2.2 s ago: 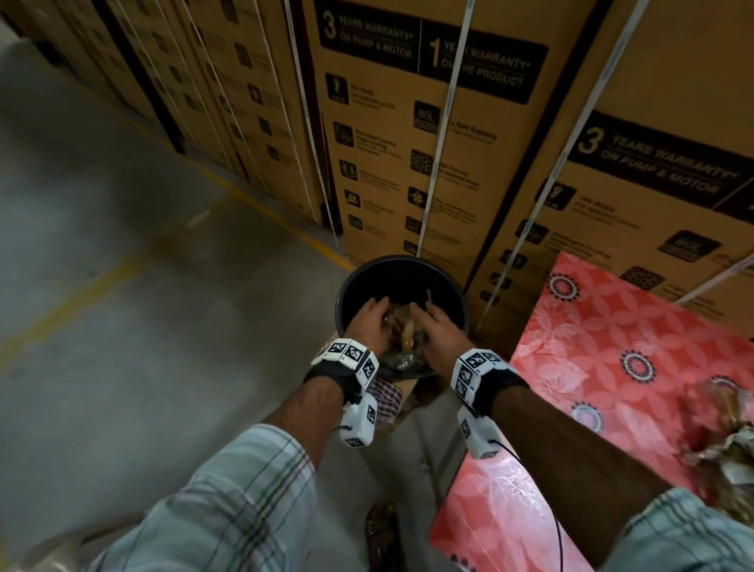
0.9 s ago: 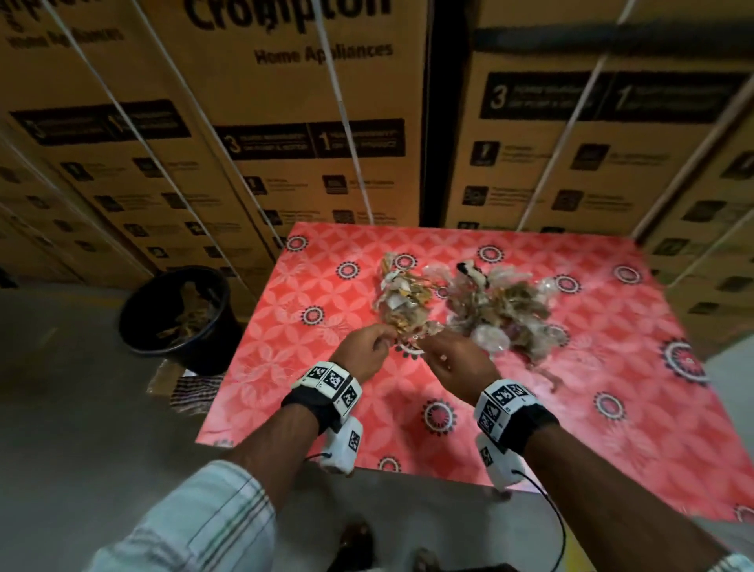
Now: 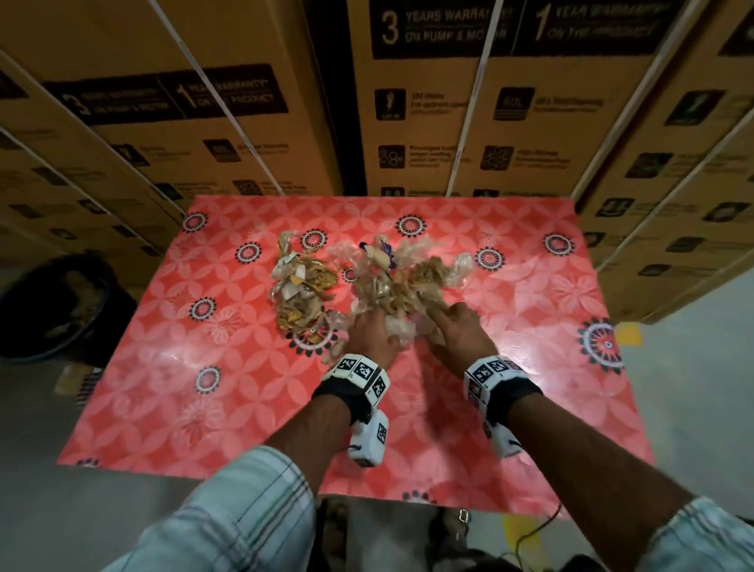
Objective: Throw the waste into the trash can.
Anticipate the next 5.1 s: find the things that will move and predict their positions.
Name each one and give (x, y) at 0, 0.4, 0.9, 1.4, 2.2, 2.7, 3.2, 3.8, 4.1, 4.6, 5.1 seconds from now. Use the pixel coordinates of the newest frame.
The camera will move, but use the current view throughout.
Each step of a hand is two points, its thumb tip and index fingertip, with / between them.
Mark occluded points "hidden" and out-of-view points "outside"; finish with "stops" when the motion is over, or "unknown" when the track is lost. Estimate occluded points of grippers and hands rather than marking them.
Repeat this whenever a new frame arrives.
crumpled clear plastic wad: (403, 327) (417, 337) (432, 329) (447, 280) (415, 225) (410, 238) (406, 237) (414, 243) (394, 248) (323, 274) (37, 335)
left hand: (394, 338)/(386, 320) (407, 345)/(405, 329) (414, 333)/(421, 330) (431, 267)/(431, 251) (405, 212)/(406, 201) (444, 235)/(410, 226) (404, 225)/(394, 221) (426, 238)/(410, 241) (395, 245)/(386, 247) (330, 283)/(332, 275) (61, 342)/(64, 315)
right hand: (435, 346)/(428, 312) (428, 358)/(424, 313) (440, 335)/(428, 312) (461, 291)/(429, 270) (442, 245)/(419, 210) (432, 254)/(421, 230) (408, 276)/(413, 241) (425, 261)/(426, 253) (417, 281)/(414, 242) (340, 284)/(345, 268) (61, 347)/(46, 315)

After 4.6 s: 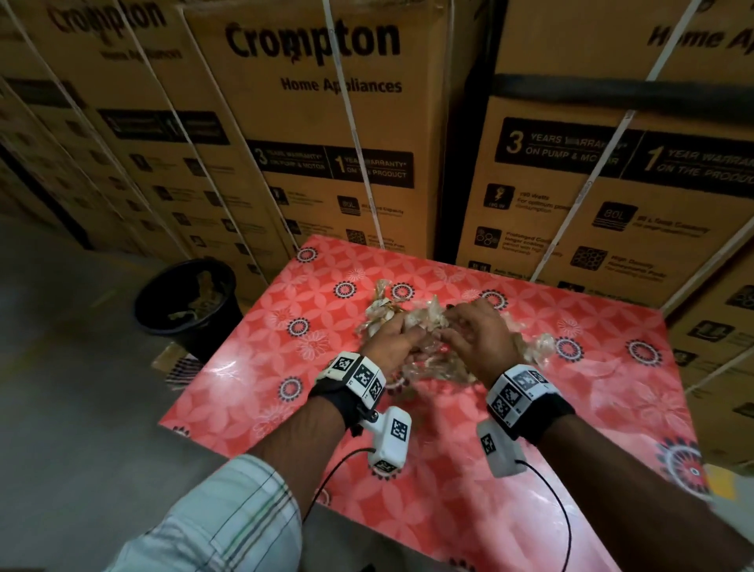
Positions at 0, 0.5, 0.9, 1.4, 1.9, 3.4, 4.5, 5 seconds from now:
crumpled clear plastic wad: (426, 322) (246, 313) (168, 309) (179, 292) (189, 318) stops
bunch of tan and white scraps: (379, 314) (379, 314) (379, 314) (379, 314) (379, 314) (379, 314) (379, 314) (386, 328)
left hand: (429, 331)/(429, 325) (215, 323)/(223, 304) (123, 314)/(137, 300) (152, 294)/(152, 270) (155, 311)/(164, 296) (368, 368)/(382, 364) (371, 373)/(375, 380) (366, 355)/(365, 349)
right hand: (438, 334)/(446, 322) (218, 326)/(216, 300) (126, 318)/(138, 296) (152, 287)/(151, 267) (171, 308)/(170, 287) (405, 401)/(406, 387) (382, 392)/(389, 393) (381, 359)/(381, 351)

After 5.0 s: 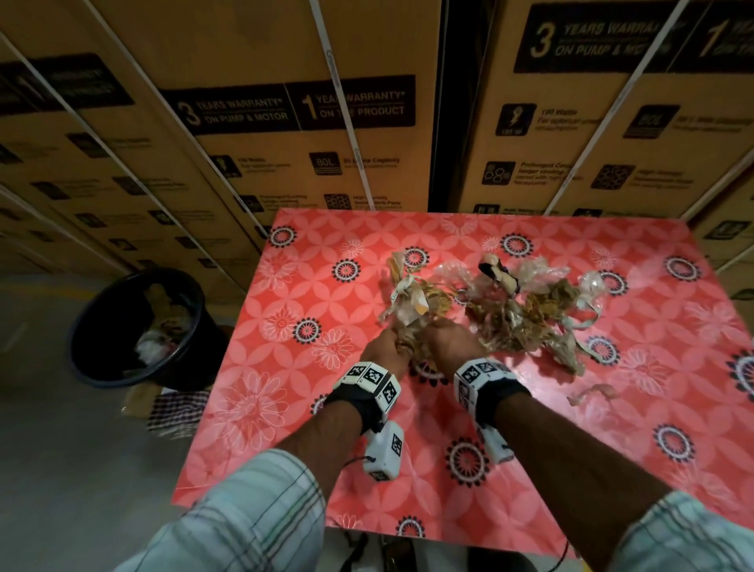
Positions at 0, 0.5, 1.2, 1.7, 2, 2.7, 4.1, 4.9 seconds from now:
bunch of tan and white scraps: (413, 307) (418, 309) (425, 316) (422, 333) (424, 336) (412, 342) (457, 287) (390, 333)
left hand: (405, 347)/(399, 338) (400, 357)/(411, 358) (430, 323)/(419, 300) (402, 327)/(402, 334) (432, 330)/(419, 335) (412, 342)/(381, 326) (442, 313)/(432, 277) (393, 393)/(402, 383)
right hand: (429, 349)/(422, 338) (422, 367)/(412, 334) (457, 345)/(446, 342) (443, 327)/(435, 311) (429, 334)/(425, 310) (434, 353)/(427, 311) (464, 302)/(462, 284) (403, 376)/(397, 344)

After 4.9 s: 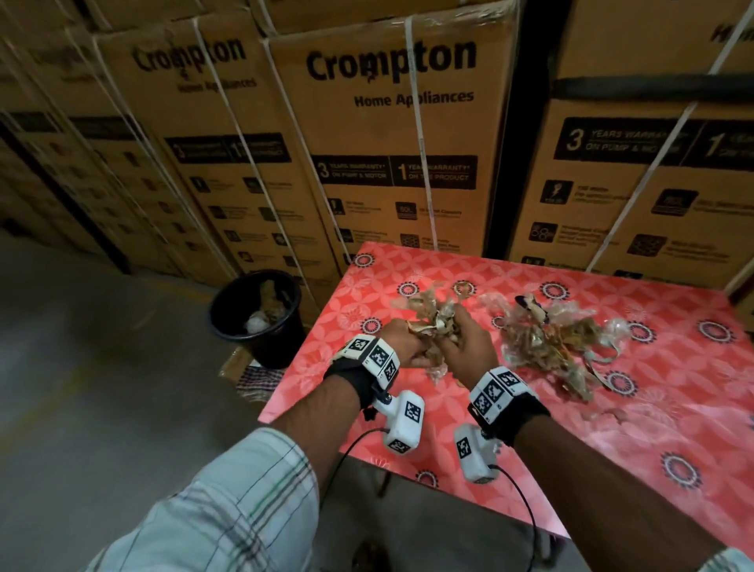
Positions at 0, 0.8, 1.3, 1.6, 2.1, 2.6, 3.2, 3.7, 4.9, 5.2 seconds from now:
bunch of tan and white scraps: (434, 323) (264, 291) (266, 311) (263, 303) (262, 312) stops
bunch of brown tape and wrapper scraps: (554, 344) (554, 344) (554, 344) (554, 344) (554, 344) (554, 344) (554, 344) (536, 351) (546, 371) (530, 371)
left hand: (429, 349)/(436, 344) (248, 299)/(254, 288) (254, 314)/(253, 317) (243, 309)/(240, 304) (279, 289)/(285, 276) (415, 327)/(424, 318) (503, 367)/(506, 355) (481, 369)/(458, 352) (534, 366)/(504, 345) (528, 364)/(515, 367)
right hand: (438, 336)/(437, 314) (254, 299)/(251, 278) (245, 309)/(253, 295) (248, 316)/(259, 296) (290, 297)/(295, 289) (449, 341)/(447, 337) (549, 389)/(547, 366) (506, 384)/(513, 355) (551, 396)/(569, 371) (529, 388)/(545, 365)

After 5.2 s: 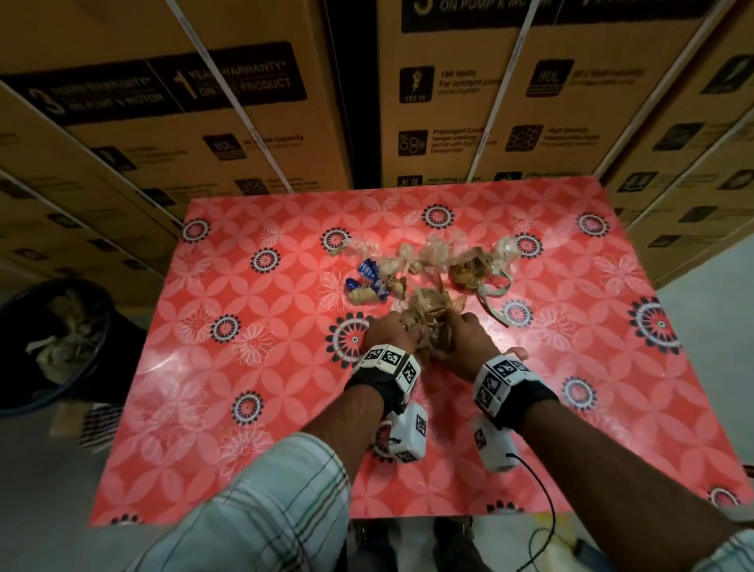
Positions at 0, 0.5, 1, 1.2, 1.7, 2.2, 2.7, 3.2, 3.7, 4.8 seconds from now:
bunch of brown tape and wrapper scraps: (429, 318) (421, 313) (436, 316) (452, 308) (456, 268) (451, 255) (450, 260) (423, 251) (434, 237) (416, 239)
left hand: (423, 327)/(410, 331) (420, 336)/(422, 340) (428, 305)/(442, 279) (450, 290)/(445, 288) (465, 265)/(478, 269) (467, 251)/(464, 244) (487, 251)/(468, 253) (444, 241)/(444, 236) (455, 222)/(450, 226) (456, 253)/(440, 226)
right hand: (429, 357)/(442, 320) (426, 348)/(432, 325) (462, 347)/(448, 335) (483, 324)/(459, 322) (487, 278)/(483, 251) (489, 262)/(475, 243) (496, 272)/(481, 246) (494, 272)/(479, 235) (462, 292)/(461, 292) (485, 272)/(458, 253)

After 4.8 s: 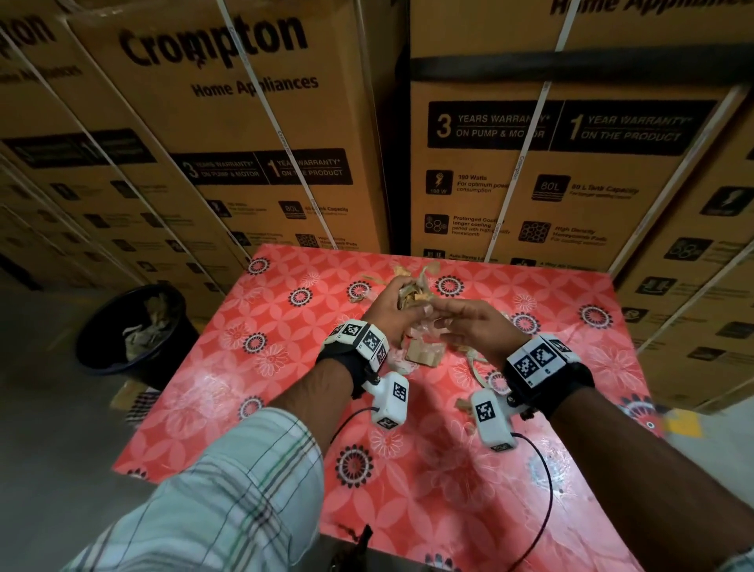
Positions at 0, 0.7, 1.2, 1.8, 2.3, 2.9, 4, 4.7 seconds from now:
bunch of brown tape and wrapper scraps: (413, 297) (388, 294) (371, 311) (220, 316) (149, 319) (157, 325) (147, 331) (147, 331)
left hand: (429, 309)/(422, 286) (397, 295)/(387, 277) (376, 325)/(369, 300) (193, 328)/(198, 308) (100, 323)/(109, 305) (102, 331)/(104, 317) (117, 298)/(134, 292) (336, 338)/(346, 342)
right hand: (444, 326)/(422, 307) (426, 300)/(427, 302) (381, 323)/(376, 285) (199, 321)/(178, 296) (106, 323)/(96, 304) (137, 320)/(132, 309) (140, 305)/(144, 296) (395, 363)/(398, 348)

